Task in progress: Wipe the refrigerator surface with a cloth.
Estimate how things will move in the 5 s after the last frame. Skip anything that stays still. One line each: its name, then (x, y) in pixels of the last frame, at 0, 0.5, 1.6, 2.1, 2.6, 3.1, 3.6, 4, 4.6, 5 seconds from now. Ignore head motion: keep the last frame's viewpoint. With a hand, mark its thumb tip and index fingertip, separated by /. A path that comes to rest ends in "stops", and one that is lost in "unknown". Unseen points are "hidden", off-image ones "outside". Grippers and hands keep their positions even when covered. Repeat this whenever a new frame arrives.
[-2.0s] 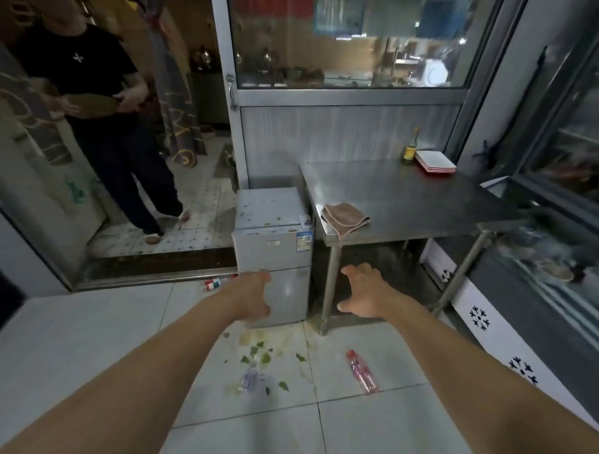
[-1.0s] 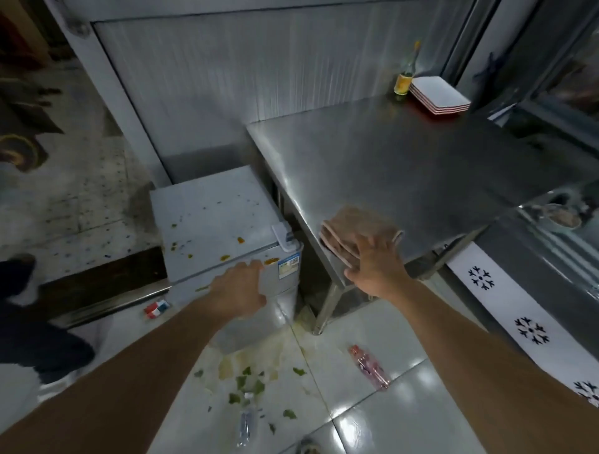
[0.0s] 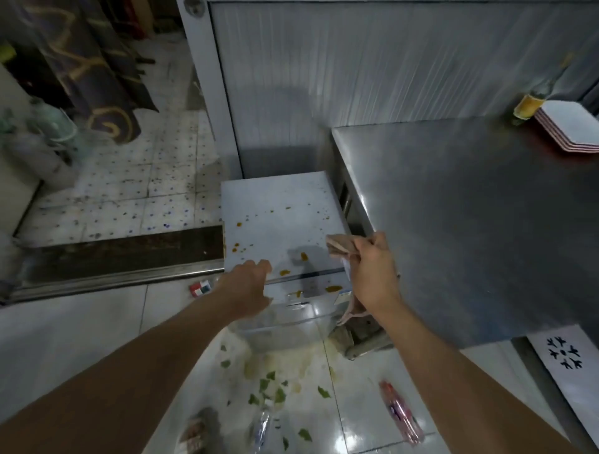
brown cleaning cloth: (354, 262) (314, 260) (285, 266) (303, 275) (222, 279) (221, 236) (219, 230) (228, 193) (276, 186) (305, 185)
left hand: (269, 296)/(269, 266) (259, 270)/(274, 250) (237, 280)/(249, 255) (225, 297)/(230, 269) (201, 292)/(203, 264) (197, 261)/(202, 236) (200, 240)/(204, 216) (211, 209)/(213, 188) (231, 201)/(235, 185) (240, 200)/(247, 186)
right hand: (355, 250)/(350, 241) (321, 258)/(338, 245) (285, 262)/(306, 245) (307, 266)/(325, 248) (216, 295)/(228, 267) (219, 239)/(228, 215) (219, 251)/(220, 223) (215, 193)/(220, 179) (273, 182)/(281, 169) (302, 177)/(313, 168)

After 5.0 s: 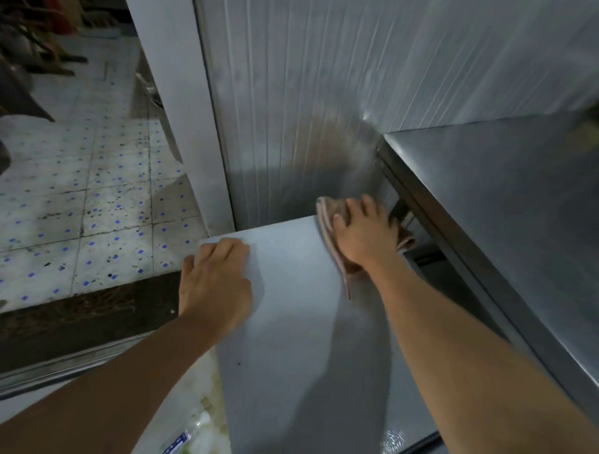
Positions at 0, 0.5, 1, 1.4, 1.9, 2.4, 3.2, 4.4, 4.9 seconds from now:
brown cleaning cloth: (358, 234) (430, 331) (334, 323) (390, 300) (421, 350) (440, 407) (454, 395) (336, 300) (356, 288)
left hand: (241, 273)/(249, 243) (257, 294)/(270, 259) (232, 303)/(261, 263) (231, 312)/(260, 270) (250, 343)/(272, 298) (252, 373)/(272, 324) (251, 371)/(267, 326) (205, 316)/(225, 278) (194, 296)/(221, 265)
right hand: (339, 215)/(349, 198) (404, 306)/(427, 275) (301, 326)/(304, 279) (364, 281)/(382, 249) (397, 326)/(415, 285) (405, 379)/(439, 333) (422, 349)/(456, 319) (302, 279)/(324, 246) (325, 265)/(348, 236)

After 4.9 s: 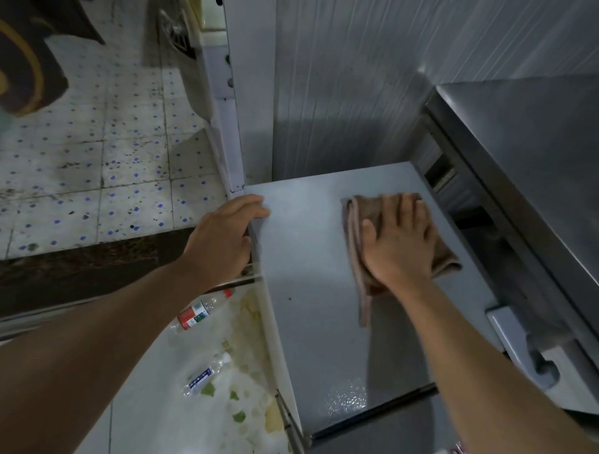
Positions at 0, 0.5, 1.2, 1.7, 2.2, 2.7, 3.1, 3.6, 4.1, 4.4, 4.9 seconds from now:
brown cleaning cloth: (395, 242) (344, 231) (304, 326) (402, 421) (478, 359) (500, 355) (511, 380) (445, 442) (478, 415) (391, 439) (369, 453)
left hand: (242, 239)/(267, 211) (218, 236)/(237, 201) (221, 298)/(235, 251) (296, 368)/(311, 318) (364, 389)/(382, 337) (361, 387)/(379, 339) (339, 417)/(361, 372) outside/(316, 451) outside/(316, 448) outside outside
right hand: (367, 218)/(390, 192) (312, 210)/(337, 182) (259, 330)/(250, 287) (368, 418)/(370, 352) (457, 326)/(463, 285) (478, 330)/(504, 290) (497, 378)/(525, 332) outside/(410, 378) (458, 416)/(459, 386) (345, 449)/(352, 424) (337, 446)/outside

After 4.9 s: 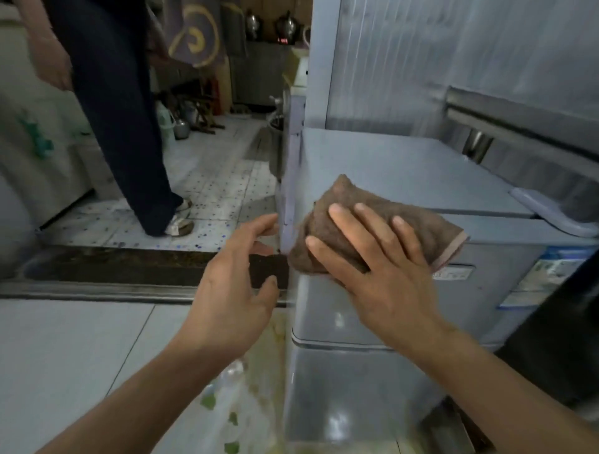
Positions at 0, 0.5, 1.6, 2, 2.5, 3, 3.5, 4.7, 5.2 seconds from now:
brown cleaning cloth: (374, 230) (375, 299) (519, 305) (492, 334) (459, 327) (412, 319) (398, 318) (385, 324) (494, 336)
left hand: (273, 274)/(282, 211) (300, 280)/(328, 223) (392, 277)/(395, 226) (386, 278)/(389, 223) (341, 299)/(340, 249) (317, 306)/(312, 259) (300, 326)/(299, 280) (330, 336)/(299, 289) (329, 335)/(294, 287)
right hand: (345, 254)/(314, 225) (345, 322)/(329, 292) (526, 281)/(571, 247) (476, 311)/(544, 301) (413, 315)/(454, 288) (375, 313)/(396, 281) (365, 311)/(383, 281) (352, 326)/(362, 297) (489, 320)/(541, 302)

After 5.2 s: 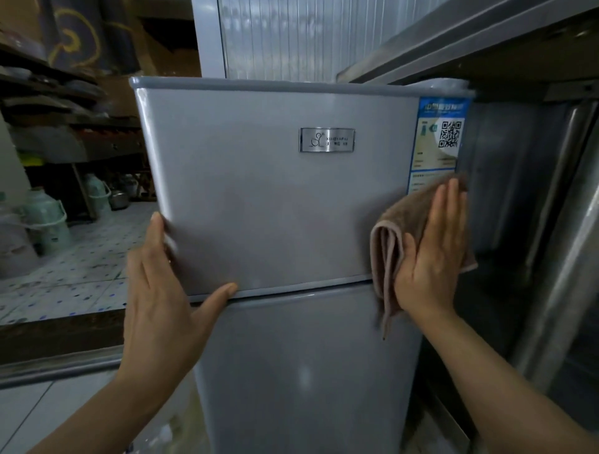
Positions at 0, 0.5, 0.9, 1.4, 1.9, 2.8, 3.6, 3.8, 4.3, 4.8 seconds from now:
brown cleaning cloth: (419, 242) (375, 292) (394, 293) (295, 315) (247, 324) (341, 323) outside outside outside (227, 439)
left hand: (231, 288)/(160, 212) (209, 318)/(174, 250) (207, 314)/(177, 251) (184, 323)/(167, 246) (143, 353)/(142, 280) (199, 384)/(189, 317) outside outside/(233, 451) outside/(198, 412) (194, 415)/(188, 410)
right hand: (407, 222)/(448, 185) (361, 267)/(402, 248) (377, 279)/(408, 243) (258, 320)/(269, 270) (231, 343)/(198, 318) (316, 337)/(313, 299) outside/(255, 375) outside/(236, 386) outside/(224, 410) (247, 406)/(262, 399)

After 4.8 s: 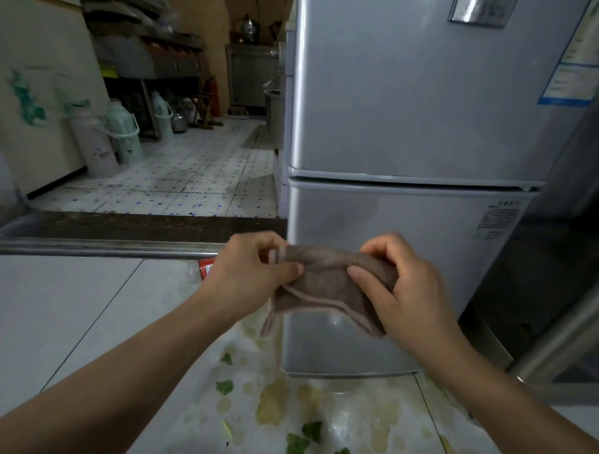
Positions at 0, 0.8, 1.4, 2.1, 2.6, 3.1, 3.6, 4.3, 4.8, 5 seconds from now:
brown cleaning cloth: (329, 284) (321, 222) (342, 227) (450, 220) (500, 219) (490, 237) (502, 215) (445, 239) (388, 241) (331, 281)
left hand: (301, 264)/(297, 259) (244, 207)/(248, 191) (305, 177)/(295, 176) (302, 176)/(298, 179) (302, 178)/(299, 176) (297, 178)/(287, 175) (306, 212)/(287, 193) (291, 254)/(292, 250) (290, 255)/(292, 256) (282, 274)/(295, 262)
right hand: (349, 262)/(363, 259) (310, 221)/(290, 189) (329, 222)/(310, 209) (430, 216)/(428, 204) (491, 218)/(517, 203) (480, 231)/(510, 231) (506, 208)/(532, 205) (407, 249)/(434, 230) (375, 258)/(375, 235) (342, 302)/(313, 285)

